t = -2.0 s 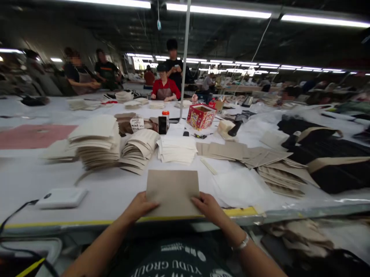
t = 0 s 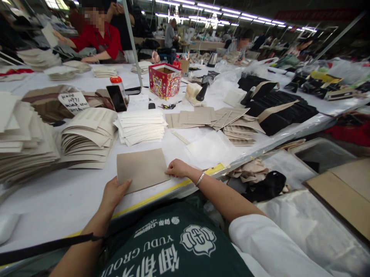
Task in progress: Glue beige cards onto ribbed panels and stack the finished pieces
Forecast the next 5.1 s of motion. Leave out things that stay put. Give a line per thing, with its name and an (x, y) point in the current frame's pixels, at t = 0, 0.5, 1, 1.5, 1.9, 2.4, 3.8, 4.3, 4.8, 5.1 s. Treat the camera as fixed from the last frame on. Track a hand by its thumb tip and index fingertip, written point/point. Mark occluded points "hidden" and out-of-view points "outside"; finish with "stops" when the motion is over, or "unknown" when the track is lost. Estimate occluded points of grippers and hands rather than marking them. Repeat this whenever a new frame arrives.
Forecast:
beige card: (143, 169) (145, 170) (145, 171) (143, 172) (141, 171) (141, 171) (136, 176) (142, 172) stops
left hand: (130, 179)/(127, 178) (130, 183)/(129, 180) (127, 186)/(128, 183) (126, 186)/(123, 179) (160, 186)/(165, 180) (165, 182)/(166, 181) unknown
right hand: (167, 173)/(171, 177) (168, 174)/(171, 178) (168, 175)/(171, 180) (168, 174)/(170, 178) (168, 173)/(170, 177) (165, 166)/(166, 167) (159, 154)/(159, 149) (167, 175)/(162, 172) (157, 193)/(150, 187) (155, 194)/(148, 191)

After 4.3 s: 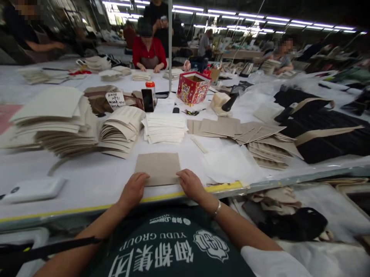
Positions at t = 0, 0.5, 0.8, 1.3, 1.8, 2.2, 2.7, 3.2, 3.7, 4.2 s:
left hand: (143, 182)/(151, 177) (147, 195)/(157, 185) (145, 194)/(154, 187) unknown
right hand: (181, 177)/(176, 173) (168, 191)/(162, 185) (166, 192)/(160, 187) unknown

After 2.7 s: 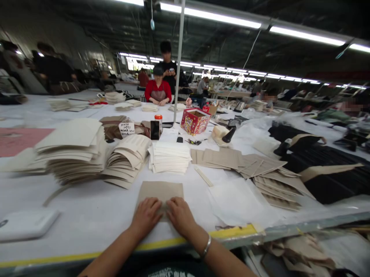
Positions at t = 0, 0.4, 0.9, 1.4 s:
left hand: (159, 213)/(160, 206) (152, 213)/(149, 207) (161, 206)/(163, 198) (160, 203)/(155, 200)
right hand: (169, 212)/(167, 206) (173, 210)/(175, 207) (167, 202)/(164, 199) (175, 203)/(176, 201)

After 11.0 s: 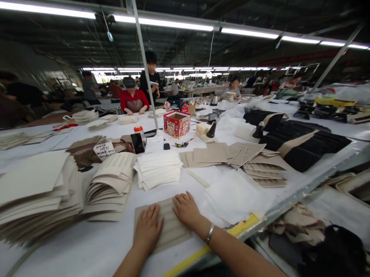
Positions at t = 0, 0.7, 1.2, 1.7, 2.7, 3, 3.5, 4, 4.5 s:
flat cream scraper stick: (198, 178) (198, 178) (198, 178) (198, 178) (198, 178) (198, 178) (198, 178) (193, 173) (176, 180)
left hand: (160, 217)/(158, 205) (155, 214)/(156, 207) (150, 217)/(150, 210) (150, 220)/(148, 210) (155, 219)/(151, 207) (156, 221)/(152, 215) (156, 255)/(150, 231) (155, 245)/(149, 226) (156, 235)/(149, 212)
right hand: (173, 206)/(172, 198) (160, 209)/(157, 209) (170, 205)/(168, 204) (183, 206)/(179, 202) (185, 212)/(179, 204) (192, 237)/(184, 225) (194, 210)/(189, 208) (199, 178)/(197, 174) (175, 186)/(173, 186)

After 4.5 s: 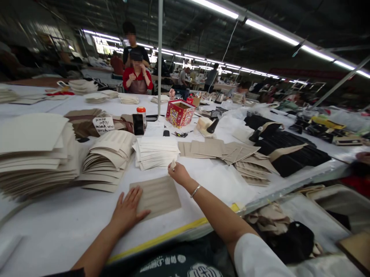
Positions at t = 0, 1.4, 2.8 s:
beige card: (156, 197) (156, 197) (142, 204)
flat cream scraper stick: (173, 165) (145, 180) (191, 189)
left hand: (147, 210)/(142, 190) (143, 220)/(140, 192) (155, 229)/(159, 216)
right hand: (170, 170)/(168, 170) (143, 187)/(142, 189) (184, 190)/(182, 191)

